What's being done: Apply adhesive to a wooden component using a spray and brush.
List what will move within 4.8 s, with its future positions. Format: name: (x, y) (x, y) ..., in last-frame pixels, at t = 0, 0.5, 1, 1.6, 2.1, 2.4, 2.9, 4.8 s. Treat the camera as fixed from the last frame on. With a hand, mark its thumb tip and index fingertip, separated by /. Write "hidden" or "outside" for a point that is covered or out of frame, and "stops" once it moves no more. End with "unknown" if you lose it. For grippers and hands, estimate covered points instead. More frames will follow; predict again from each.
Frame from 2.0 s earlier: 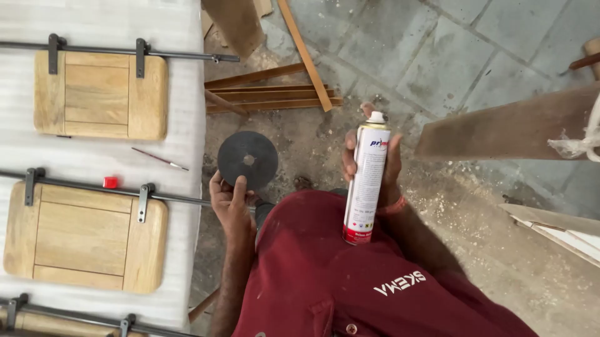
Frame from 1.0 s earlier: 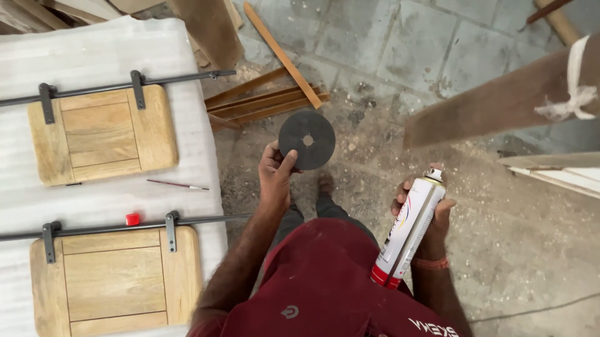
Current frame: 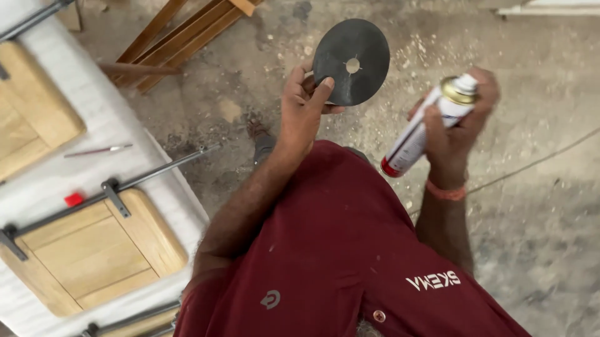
black sanding disc: (352, 64) (399, 91) (404, 92) (403, 92) (403, 92) (398, 92) (278, 95) (115, 290)
white and red spray can: (427, 126) (437, 134) (434, 128) (430, 128) (432, 131) (431, 132) (367, 104) (17, 126)
left hand: (328, 80)/(323, 60) (375, 105)/(380, 74) (382, 102)/(388, 86) (382, 101)/(386, 85) (379, 101)/(385, 85) (373, 102)/(378, 83) (264, 118)/(261, 100) (131, 304)/(123, 303)
right hand: (436, 103)/(478, 70) (427, 107)/(465, 87) (418, 104)/(455, 81) (413, 106)/(449, 84) (416, 109)/(456, 88) (413, 112)/(453, 92) (355, 94)/(396, 51) (1, 131)/outside

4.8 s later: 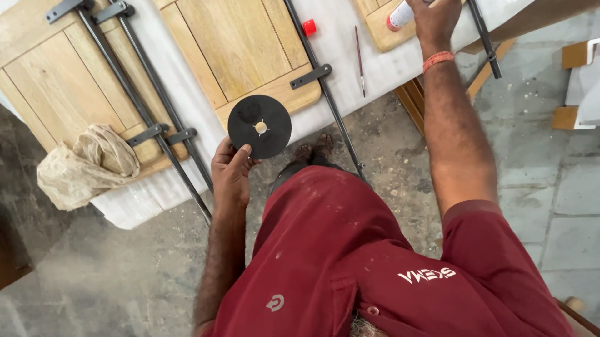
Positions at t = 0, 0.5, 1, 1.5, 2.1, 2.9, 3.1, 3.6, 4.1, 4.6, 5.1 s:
black sanding disc: (260, 126) (280, 126) (277, 115) (322, 127) (336, 145) (344, 145) (344, 145) (342, 147) (339, 150) (339, 155) (345, 156)
thin paintbrush with maroon handle: (360, 61) (359, 60) (383, 73) (395, 118) (419, 144) (441, 134) (438, 136) (436, 137) (449, 132) (457, 126) (451, 125)
left hand: (247, 147)/(243, 133) (262, 141)/(262, 131) (253, 107)/(258, 101) (302, 112)/(308, 107) (319, 128)/(325, 123) (327, 127)/(334, 122) (328, 127)/(334, 122) (324, 128)/(330, 123) (322, 131)/(328, 127) (322, 134)/(329, 130) (328, 136)/(335, 132)
right hand: outside (353, 67)/(367, 62) (377, 73)/(384, 71) (376, 118)/(379, 112) (391, 138)/(397, 135) (408, 130)/(415, 127) (406, 132)/(412, 129) (402, 132)/(409, 129) (412, 130)/(413, 129) (423, 122)/(425, 125) (414, 126)/(414, 123)

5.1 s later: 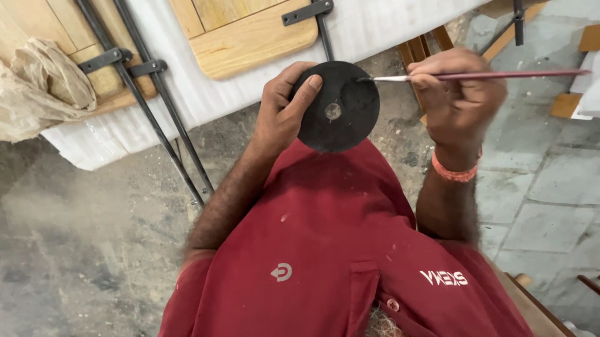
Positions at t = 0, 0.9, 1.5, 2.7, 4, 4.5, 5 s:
thin paintbrush with maroon handle: (474, 76) (489, 99) (484, 82) (485, 75) (476, 105) (474, 104) (474, 112)
right hand: (424, 78)/(424, 75) (446, 93)/(452, 89) (454, 75)/(456, 76) (437, 73)/(442, 72) (418, 99)/(430, 97) (412, 100)/(424, 96) (414, 106)/(426, 101)

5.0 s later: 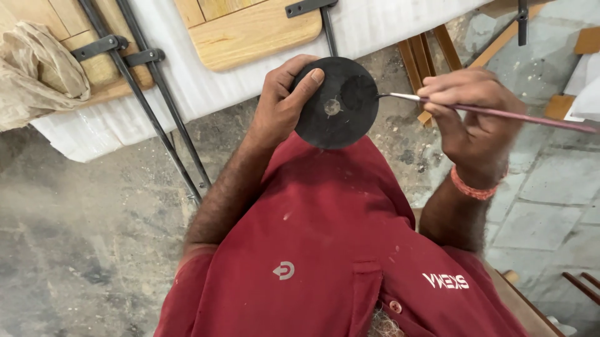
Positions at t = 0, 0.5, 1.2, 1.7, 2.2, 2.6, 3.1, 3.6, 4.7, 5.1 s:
black sanding disc: (333, 104) (332, 103) (336, 99) (275, 44) (276, 14) (270, 1) (269, 0) stops
thin paintbrush with maroon handle: (487, 111) (484, 112) (477, 106) (445, 29) (391, 15) (383, 14) (379, 3) (377, 1) outside outside
left hand: (321, 72)/(330, 70) (320, 72)/(331, 70) (324, 69)/(332, 68) (256, 19)/(262, 25) outside/(257, 1) outside outside outside outside outside
right hand: (425, 103)/(437, 99) (427, 100)/(438, 97) (429, 94)/(440, 92) (428, 22)/(425, 26) outside/(380, 0) (361, 6)/(367, 5) outside outside outside outside

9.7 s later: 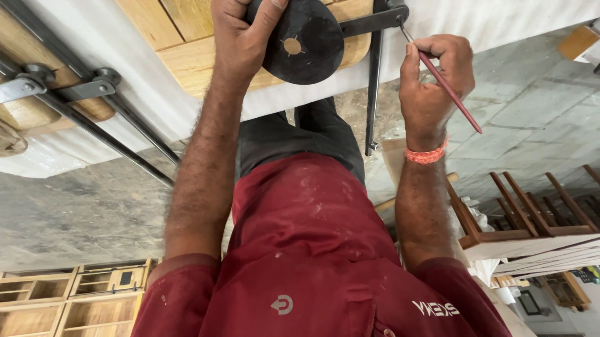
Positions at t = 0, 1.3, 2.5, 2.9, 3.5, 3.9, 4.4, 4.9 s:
thin paintbrush with maroon handle: (440, 78) (438, 76) (381, 103) (402, 98) (471, 68) (459, 66) stops
left hand: outside (280, 1)/(286, 2) outside/(293, 1) stops
right hand: (410, 44)/(420, 46) (409, 43)/(418, 48) (335, 73)/(348, 73) (352, 73)/(364, 72) (430, 38)/(435, 43) (417, 35)/(424, 42) stops

